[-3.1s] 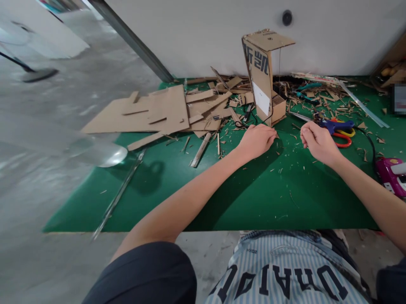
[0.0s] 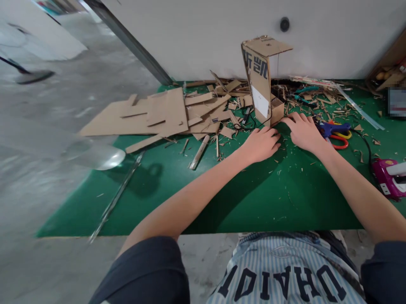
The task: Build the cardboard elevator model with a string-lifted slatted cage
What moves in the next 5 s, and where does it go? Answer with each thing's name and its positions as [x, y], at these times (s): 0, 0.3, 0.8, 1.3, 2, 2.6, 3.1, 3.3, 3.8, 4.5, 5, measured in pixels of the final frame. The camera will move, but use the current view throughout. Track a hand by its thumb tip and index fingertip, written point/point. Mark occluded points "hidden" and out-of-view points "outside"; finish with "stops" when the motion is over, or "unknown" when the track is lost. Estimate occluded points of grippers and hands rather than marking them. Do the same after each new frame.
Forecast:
left hand: [279, 143]/[279, 138] [278, 141]/[272, 139] [277, 143]/[280, 136] [276, 142]/[275, 135] [278, 142]/[271, 138] [264, 124]/[261, 122] [266, 125]/[267, 127] [265, 125]/[267, 129] [271, 129]/[272, 133] [269, 120]/[274, 120] [271, 122]/[279, 119]
right hand: [293, 129]/[283, 121] [287, 133]/[278, 126] [286, 131]/[279, 125] [278, 117]/[272, 109] [268, 114]/[268, 120] [270, 116]/[272, 121] [275, 114]/[276, 124] [275, 115]/[279, 125] [269, 116]/[272, 122] [276, 119]/[277, 125] [288, 133]/[291, 141]

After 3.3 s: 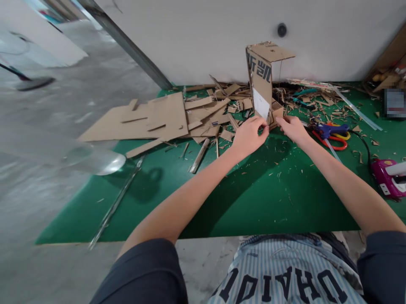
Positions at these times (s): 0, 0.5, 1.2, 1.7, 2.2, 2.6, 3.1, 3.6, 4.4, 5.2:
left hand: [265, 128]/[267, 131] [271, 131]/[271, 135] [269, 123]/[274, 122] [271, 125]/[279, 121] [274, 127]/[279, 126] [272, 124]/[273, 120] [274, 128]/[276, 128] [275, 128]/[274, 127] [270, 119]/[270, 129] [276, 126]/[274, 131]
right hand: [275, 117]/[279, 127] [268, 119]/[271, 124] [276, 121]/[277, 128] [288, 135]/[291, 143] [298, 137]/[301, 140] [294, 141]/[292, 143] [287, 142]/[294, 148] [281, 125]/[282, 130] [273, 122]/[277, 132] [289, 122]/[292, 129]

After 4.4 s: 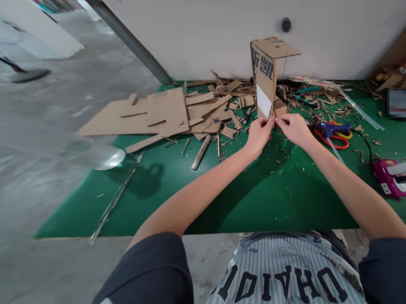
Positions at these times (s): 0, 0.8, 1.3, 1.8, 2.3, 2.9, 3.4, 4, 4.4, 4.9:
cardboard elevator model: [268, 81] [268, 81] [270, 82] [269, 82] [270, 82] [268, 81] [268, 81] [266, 82] [274, 82] [278, 83]
black string: [251, 117] [252, 118] [252, 120] [251, 119] [251, 119] [277, 123] [254, 118] [277, 129] stops
left hand: [273, 117]/[273, 127] [279, 124]/[276, 129] [278, 128]/[280, 128] [278, 128]/[280, 132] [276, 128]/[278, 131] [279, 113]/[280, 121] [277, 116]/[278, 120] [277, 132]/[285, 137] [274, 131]/[280, 137] [266, 129]/[272, 132]
right hand: [276, 120]/[279, 130] [292, 120]/[294, 127] [276, 117]/[278, 126] [281, 119]/[282, 124] [281, 112]/[282, 114] [280, 122]/[279, 126] [265, 172]/[270, 175] [278, 116]/[280, 119] [280, 121]/[281, 125] [280, 126]/[281, 131]

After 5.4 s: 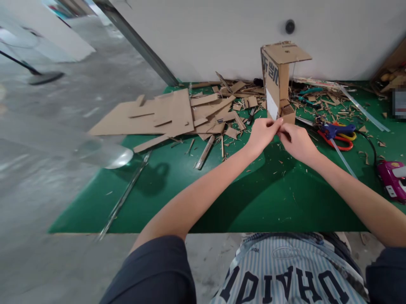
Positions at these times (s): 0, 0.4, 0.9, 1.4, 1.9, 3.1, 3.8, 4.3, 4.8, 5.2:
cardboard elevator model: [278, 85] [279, 87] [279, 86] [283, 85] [284, 87] [285, 86] [287, 83] [286, 87] stops
black string: [280, 125] [279, 118] [282, 129] [283, 124] [279, 132] [286, 116] [282, 118] [284, 114] [285, 121] [288, 129]
left hand: [283, 117]/[276, 134] [279, 116]/[278, 129] [283, 133]/[282, 144] [281, 129]/[279, 138] [285, 137]/[281, 144] [283, 141]/[285, 143] [284, 135]/[285, 134] [279, 138]/[281, 135] unknown
right hand: [282, 135]/[278, 138] [266, 168]/[270, 172] [281, 109]/[282, 120] [285, 126]/[286, 134] [280, 126]/[282, 117] [277, 144]/[277, 147] [285, 115]/[284, 118] [277, 137]/[273, 139] [258, 161]/[260, 169] [291, 132]/[294, 138]

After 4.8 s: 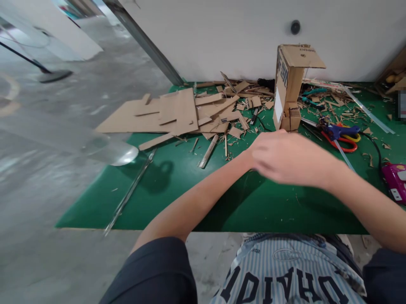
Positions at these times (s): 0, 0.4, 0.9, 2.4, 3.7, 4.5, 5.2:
black string: [290, 121] [291, 129] [292, 129] [292, 129] [292, 133] [290, 123] [291, 120]
right hand: [263, 161]/[264, 168] [295, 132]/[298, 138] [295, 135]/[295, 139] [296, 129]/[296, 135] [297, 137]/[301, 137] [355, 99]/[355, 104] [303, 139]/[300, 137]

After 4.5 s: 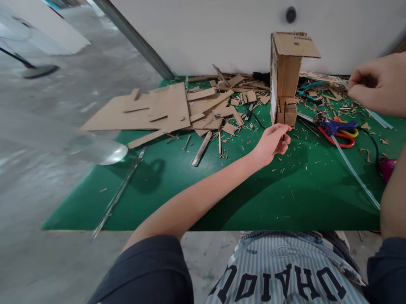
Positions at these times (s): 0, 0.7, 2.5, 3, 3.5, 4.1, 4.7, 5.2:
black string: [285, 118] [286, 115] [204, 52] [155, 69] [295, 130] [287, 127] [265, 111] [264, 124]
left hand: [287, 125]/[290, 131] [278, 83]/[286, 98] unknown
right hand: [354, 92]/[354, 98] [299, 135]/[297, 133] [284, 110]/[274, 114] [301, 126]/[296, 131] [295, 126]/[291, 131] [289, 110]/[288, 121] [302, 119]/[303, 125] [284, 122]/[288, 130]

